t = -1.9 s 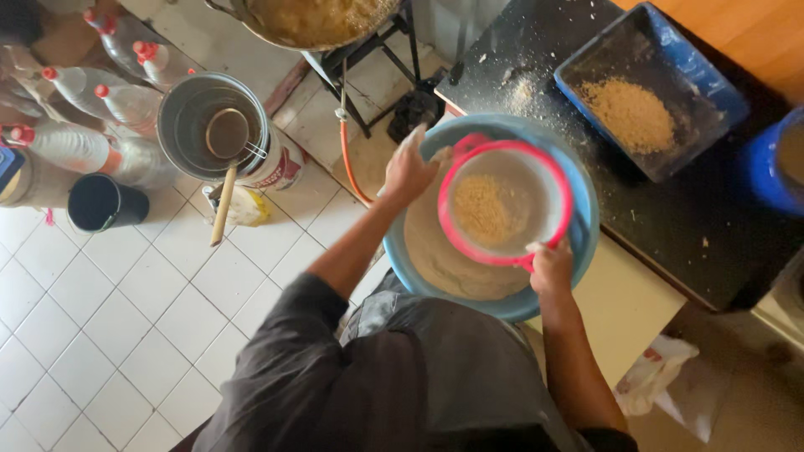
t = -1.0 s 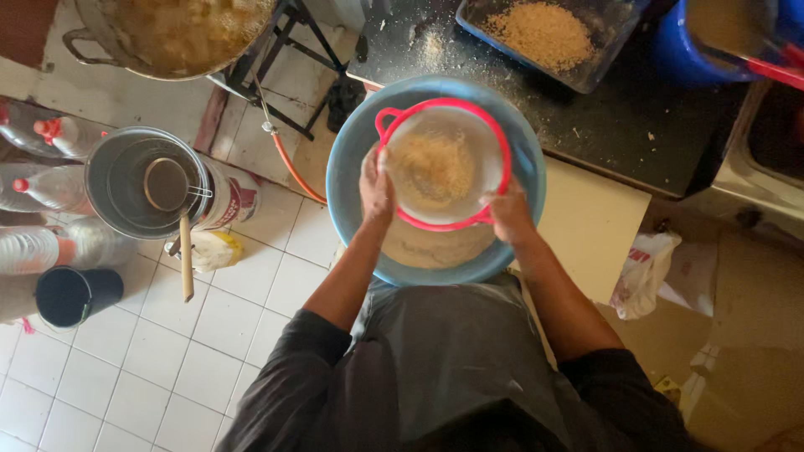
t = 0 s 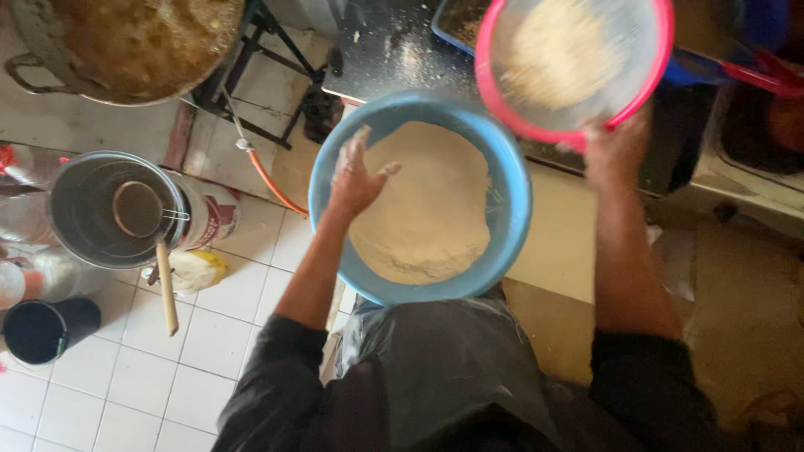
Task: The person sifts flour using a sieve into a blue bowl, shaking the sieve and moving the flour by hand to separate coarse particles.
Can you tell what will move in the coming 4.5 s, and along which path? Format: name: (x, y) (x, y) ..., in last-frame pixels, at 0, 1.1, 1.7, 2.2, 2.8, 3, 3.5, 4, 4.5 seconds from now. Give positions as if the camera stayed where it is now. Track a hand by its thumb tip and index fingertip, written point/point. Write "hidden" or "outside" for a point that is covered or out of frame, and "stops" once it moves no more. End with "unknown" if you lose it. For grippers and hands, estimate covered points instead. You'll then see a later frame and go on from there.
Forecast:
pink-rimmed mesh sieve: (573, 56) (592, 140) (432, 157) (428, 180) (421, 187) (416, 193) (417, 190) stops
left hand: (390, 164)/(361, 135) (465, 187)/(453, 170) (405, 204)/(371, 202) (412, 189)/(420, 191) (460, 201)/(439, 164) (462, 205)/(446, 169) (460, 201)/(448, 191) (448, 204)/(428, 152) (438, 207)/(423, 183)
right hand: (589, 125)/(624, 91) (595, 206)/(650, 195) (478, 176)/(458, 140) (476, 191)/(473, 166) (462, 206)/(458, 194) (463, 210)/(463, 192) (465, 207)/(468, 194) (467, 212)/(470, 195) (466, 206)/(466, 180)

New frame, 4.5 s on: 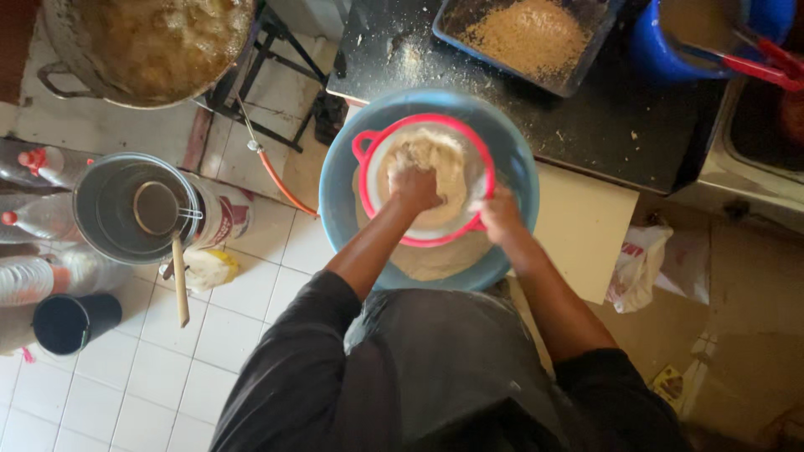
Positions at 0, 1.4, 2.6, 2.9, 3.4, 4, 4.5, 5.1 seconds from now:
pink-rimmed mesh sieve: (427, 180) (441, 181) (454, 158) (449, 168) (445, 158) (437, 186) (438, 188) (463, 157)
left hand: (444, 200)/(429, 176) (429, 190)/(429, 181) (437, 174)/(433, 165) (447, 171)/(445, 164) (458, 188)/(470, 180) (441, 190)/(438, 180) (357, 96)/(328, 70) (460, 197)/(450, 170)
right hand: (472, 198)/(471, 173) (480, 205)/(475, 186) (488, 200)/(491, 175) (487, 198)/(491, 171) (485, 195)/(488, 168) (478, 208)/(482, 187) (477, 213)/(481, 194) (489, 202)/(500, 178)

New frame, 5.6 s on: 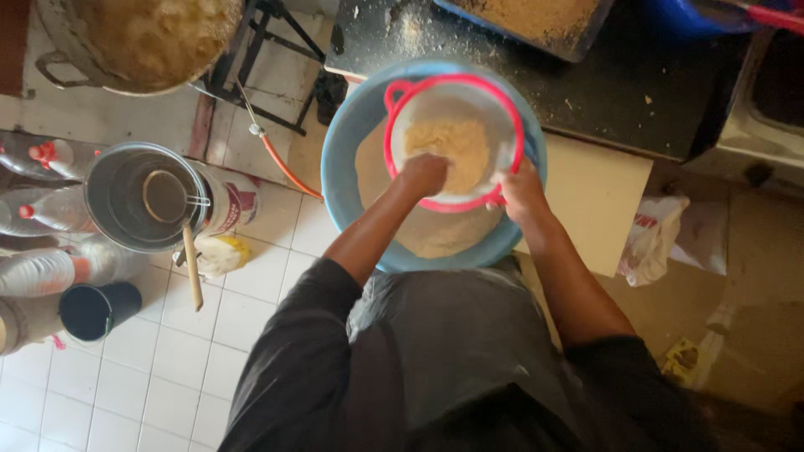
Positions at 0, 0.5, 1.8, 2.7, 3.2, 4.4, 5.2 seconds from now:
pink-rimmed mesh sieve: (455, 143) (441, 164) (435, 148) (433, 148) (456, 145) (466, 131) (432, 153)
left hand: (441, 170)/(449, 166) (434, 165)/(433, 166) (445, 188)/(452, 181) (434, 167)/(432, 168) (435, 168)/(431, 172) (459, 140)/(450, 133) (443, 172)/(430, 151)

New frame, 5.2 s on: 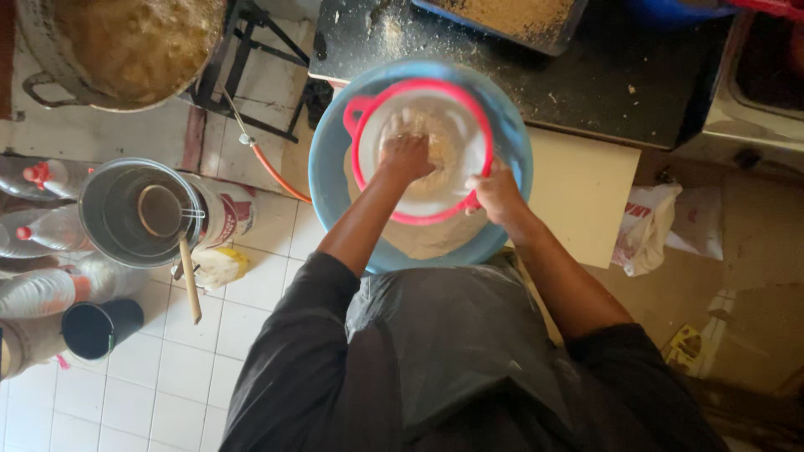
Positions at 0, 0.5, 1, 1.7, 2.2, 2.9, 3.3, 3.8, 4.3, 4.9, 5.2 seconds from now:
pink-rimmed mesh sieve: (423, 151) (424, 141) (445, 125) (451, 120) (440, 123) (586, 3) (578, 35) (648, 103) (417, 148) (410, 179) (419, 157)
left hand: (436, 170)/(422, 149) (429, 181)/(448, 174) (429, 155)/(412, 163) (363, 144)/(367, 147) (353, 141)/(361, 140) (406, 137)/(385, 114) (423, 258)/(417, 264) (457, 173)/(461, 161) (399, 199)/(383, 190) (406, 193)/(406, 204) (423, 202)/(392, 183)
right hand: (476, 178)/(481, 149) (468, 178)/(470, 166) (476, 172)/(484, 152) (478, 166)/(482, 152) (479, 172)/(487, 147) (605, 60)/(663, 17) (598, 38)/(594, 4) (648, 167)/(718, 152) (476, 176)/(461, 137) (456, 181)/(452, 161) (460, 178)/(453, 160)

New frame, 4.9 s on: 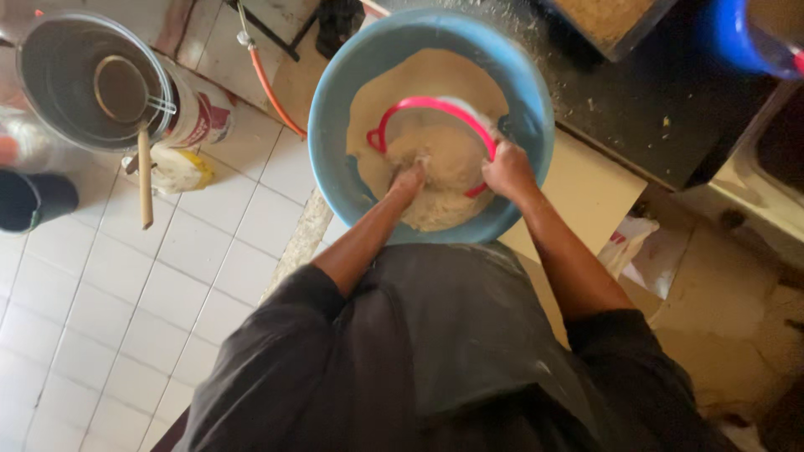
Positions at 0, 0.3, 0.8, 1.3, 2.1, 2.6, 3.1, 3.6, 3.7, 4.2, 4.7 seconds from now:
pink-rimmed mesh sieve: (438, 146) (457, 124) (457, 120) (467, 120) (492, 103) (481, 101) (483, 117) (468, 137) (471, 110) (480, 129) (461, 143)
left hand: (422, 158)/(415, 170) (446, 173)/(416, 144) (488, 162)/(482, 109) (495, 160)/(496, 127) (479, 153)/(481, 101) (459, 150)/(458, 141) (458, 154)/(463, 149) (449, 152)/(450, 141) (456, 162)/(461, 148) (450, 155)/(453, 152) (454, 150)/(455, 149)
right hand: (486, 160)/(488, 138) (493, 159)/(490, 138) (493, 159)/(492, 146) (497, 160)/(497, 150) (504, 165)/(512, 149) (500, 161)/(504, 143) (501, 168)/(501, 157) (500, 174)/(503, 158) (502, 171)/(506, 160) (498, 173)/(498, 161) (507, 175)/(506, 152)

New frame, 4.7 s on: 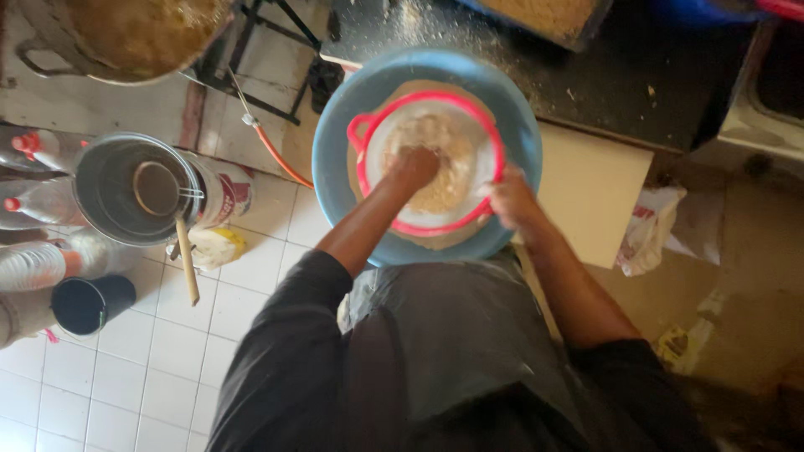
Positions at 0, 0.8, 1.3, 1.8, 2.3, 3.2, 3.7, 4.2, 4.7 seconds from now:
pink-rimmed mesh sieve: (431, 163) (418, 161) (437, 143) (442, 149) (414, 168) (457, 122) (445, 133) (450, 121) (436, 125)
left hand: (436, 169)/(437, 167) (442, 184)/(448, 169) (436, 180)/(440, 176) (434, 183)/(434, 178) (434, 180)/(436, 179) (448, 161)/(432, 140) (430, 169)/(432, 164) (374, 134)/(348, 119) (356, 139)/(362, 146)
right hand: (481, 183)/(476, 161) (477, 182)/(475, 166) (470, 186)/(466, 169) (479, 181)/(473, 169) (478, 184)/(476, 170) (483, 171)/(485, 152) (477, 174)/(475, 151) (478, 171)/(483, 150) (479, 166)/(490, 136)

